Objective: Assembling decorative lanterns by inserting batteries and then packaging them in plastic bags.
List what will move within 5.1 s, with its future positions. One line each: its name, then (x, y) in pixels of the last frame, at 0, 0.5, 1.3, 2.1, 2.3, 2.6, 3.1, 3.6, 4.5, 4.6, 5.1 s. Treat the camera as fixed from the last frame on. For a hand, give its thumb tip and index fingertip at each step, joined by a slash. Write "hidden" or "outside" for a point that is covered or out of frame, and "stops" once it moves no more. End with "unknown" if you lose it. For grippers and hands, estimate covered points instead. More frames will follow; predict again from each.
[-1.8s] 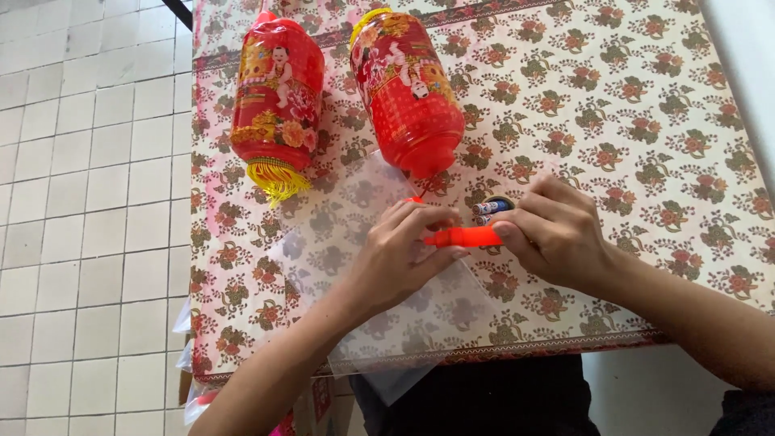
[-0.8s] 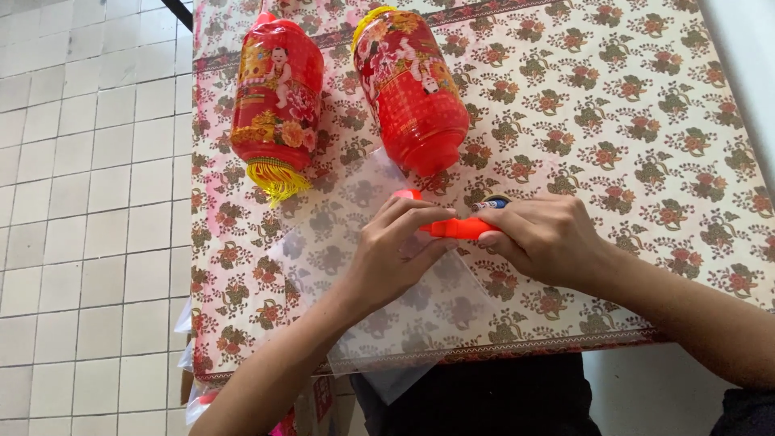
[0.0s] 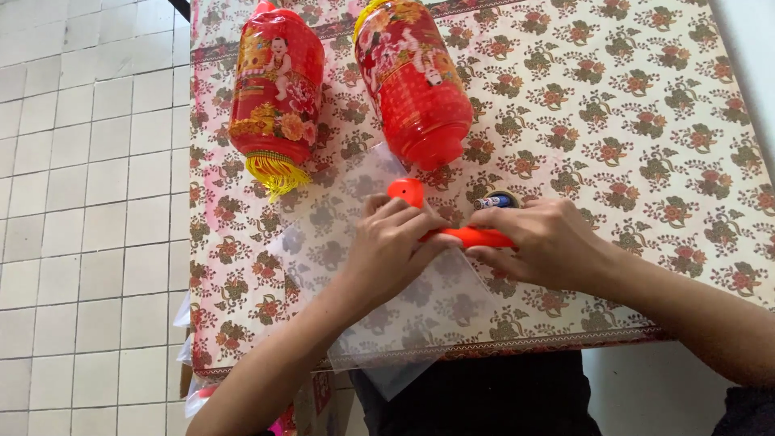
red printed lantern with yellow tassel: (413, 85) (413, 85) (413, 85) (449, 42) (447, 108) (413, 185) (387, 183) (394, 174) (357, 216) (357, 214) (366, 209)
orange-red lantern handle stick: (475, 237) (480, 240) (485, 256) (590, 146) (625, 135) (531, 136) (506, 98) (560, 128) (558, 194) (563, 192) (555, 201)
left hand: (457, 236)/(449, 223) (473, 262)/(468, 258) (451, 260)/(460, 238) (449, 103)/(385, 14) (408, 122)/(393, 42) (340, 143)/(407, 131) (332, 174)/(377, 148) (388, 218)/(351, 114) (503, 202)/(505, 169) (506, 191)/(508, 177) (484, 190)/(500, 183)
right hand: (469, 255)/(468, 228) (473, 253)/(483, 259) (478, 273)/(496, 279) (618, 152)/(576, 149) (676, 158)/(601, 137) (530, 160)/(521, 142) (521, 103)/(501, 120) (552, 127)/(542, 108) (533, 202)/(528, 190) (536, 200)/(533, 189) (533, 209)/(524, 190)

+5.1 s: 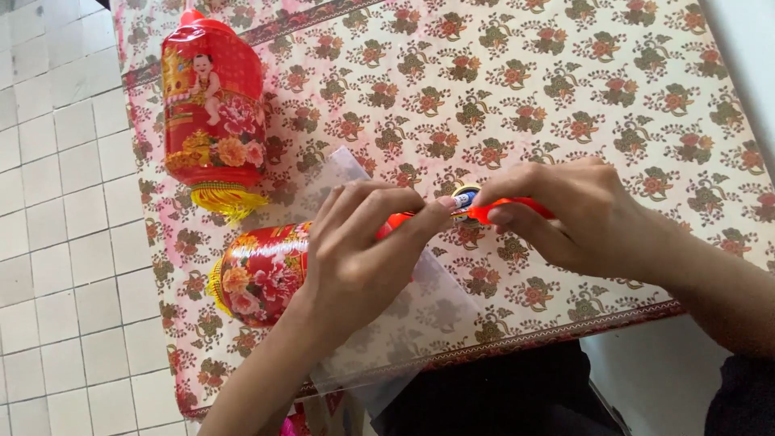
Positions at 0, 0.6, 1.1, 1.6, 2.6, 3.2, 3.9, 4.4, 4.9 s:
red printed lantern with yellow tassel: (291, 269) (283, 270) (274, 270) (280, 285) (281, 282) (283, 277) (277, 283) (274, 281) (322, 286)
orange-red lantern handle stick: (515, 210) (528, 203) (517, 188) (520, 194) (522, 211) (525, 214) hidden hidden (552, 222)
left hand: (435, 210)/(448, 204) (445, 230)/(436, 156) (431, 216)/(425, 213) (442, 221)/(436, 224) (425, 240)/(426, 208) (431, 260)/(405, 238) (419, 232)/(408, 238) (424, 236)/(401, 228) (411, 225)/(410, 251)
right hand: (493, 220)/(481, 200) (506, 195)/(487, 191) (476, 208)/(474, 181) (475, 218)/(478, 205) (481, 202)/(471, 207) (469, 201)/(468, 202) (461, 229)/(453, 203) (470, 222)/(457, 191) (489, 211)/(471, 176)

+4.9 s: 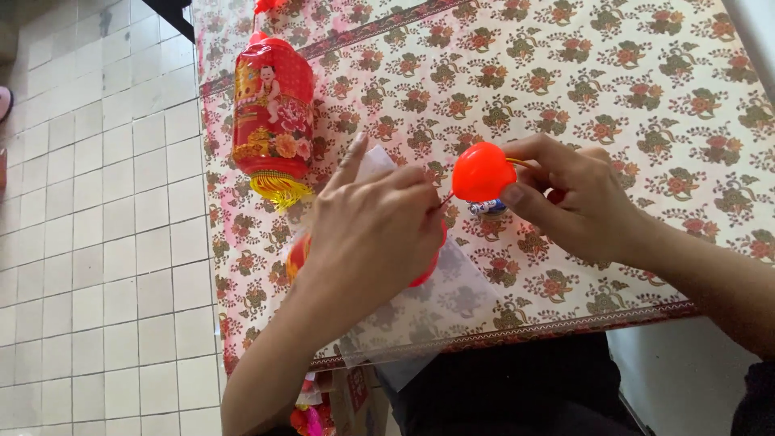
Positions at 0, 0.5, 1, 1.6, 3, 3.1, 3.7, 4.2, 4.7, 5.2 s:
red printed lantern with yellow tassel: (357, 248) (389, 235) (374, 174) (375, 170) (368, 176) (377, 180) (400, 190) (350, 168) (369, 179) (365, 170)
orange-red lantern handle stick: (555, 194) (557, 179) (498, 155) (430, 127) stops
left hand: (435, 199)/(434, 224) (408, 289)/(375, 164) (330, 191)/(370, 144) (338, 178)/(368, 143) (326, 166)/(370, 149) (339, 173)/(381, 156) (378, 195)/(381, 142) (301, 168)/(350, 160) (297, 172)/(380, 135) (310, 171)/(396, 155)
right hand: (504, 191)/(490, 163) (508, 168)/(502, 145) (455, 70)/(454, 43) (414, 90)/(404, 55) (366, 206)/(344, 103) (372, 168)/(352, 96) (406, 106)/(391, 66) (353, 272)/(333, 260) (378, 221)/(358, 136) (367, 317)/(336, 283)

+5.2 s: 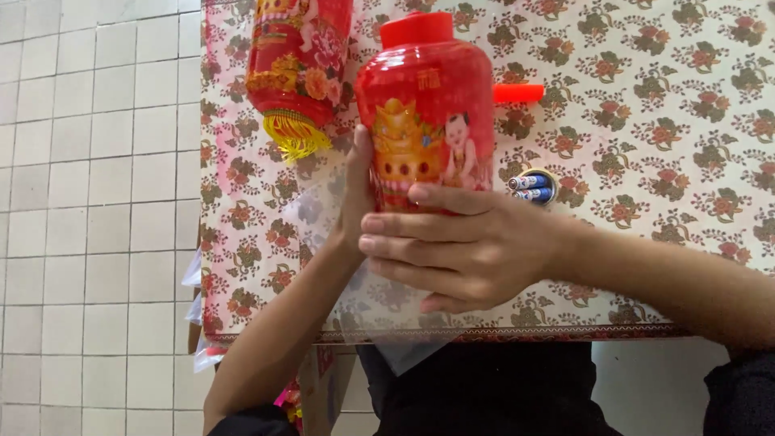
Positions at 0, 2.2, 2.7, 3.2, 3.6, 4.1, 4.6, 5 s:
red printed lantern with yellow tassel: (426, 139) (433, 163) (441, 169) (412, 136) (438, 157) (464, 144) (468, 146) (438, 160)
left hand: (356, 129)/(456, 127) (363, 134)/(426, 144) (350, 139)/(415, 109) (367, 138)/(401, 116) (395, 174)/(422, 123) (450, 209)/(401, 92) (453, 207)/(404, 86) (426, 207)/(402, 112)
right hand: (405, 312)/(371, 268) (438, 254)/(397, 253) (518, 139)/(529, 24) (421, 281)/(377, 237) (468, 231)/(450, 167) (518, 123)/(514, 14) (545, 97)/(515, 21) (465, 192)/(501, 58)

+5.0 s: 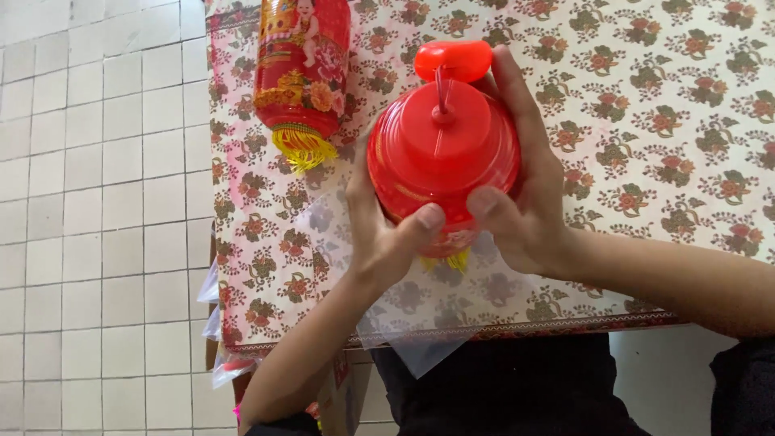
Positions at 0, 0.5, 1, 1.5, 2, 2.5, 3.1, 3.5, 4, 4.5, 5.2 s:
red printed lantern with yellow tassel: (443, 157) (445, 166) (461, 140) (471, 150) (432, 125) (358, 133) (398, 133) (371, 134) (402, 142) stops
left hand: (435, 202)/(406, 114) (366, 150)/(395, 121) (495, 210)/(386, 103) (497, 204)/(406, 131) (469, 184)/(364, 96) (315, 152)/(308, 102) (322, 158)/(376, 108) (290, 157)/(322, 93) (315, 148)/(367, 114) (319, 143)/(372, 109) (341, 154)/(360, 127)
right hand: (472, 186)/(499, 56) (525, 153)/(506, 71) (512, 129)/(498, 35) (540, 90)/(475, 60) (486, 138)/(460, 35) (458, 147)/(410, 127) (484, 247)/(506, 239) (481, 253)/(487, 261) (504, 246)/(497, 243) (498, 260)/(494, 255) (505, 229)/(501, 223)

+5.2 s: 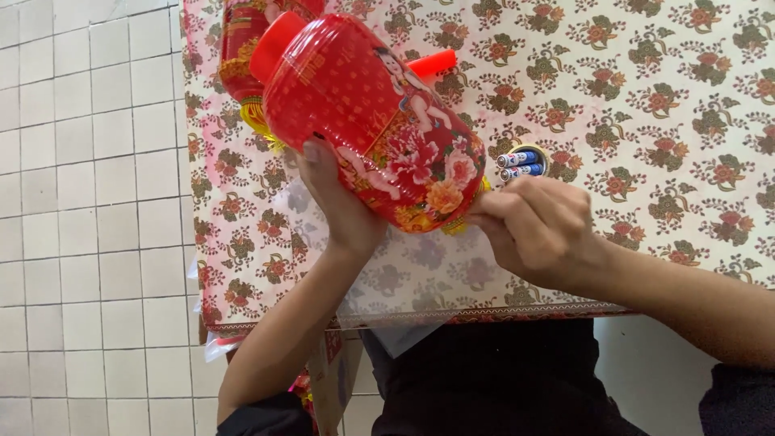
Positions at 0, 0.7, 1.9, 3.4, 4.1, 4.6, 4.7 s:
red printed lantern with yellow tassel: (373, 124) (350, 121) (342, 130) (344, 110) (331, 100) (344, 105) (339, 106)
left hand: (297, 134)/(323, 104) (250, 125)/(301, 67) (266, 124)/(285, 77) (283, 123)/(287, 86) (241, 122)/(267, 68) (285, 111)/(287, 76) (274, 112)/(280, 78)
right hand: (478, 213)/(475, 207) (466, 219)/(484, 196) (461, 231)/(466, 232) (434, 252)/(457, 245) (443, 227)/(423, 202) (453, 221)/(448, 229) (443, 233)/(449, 245)

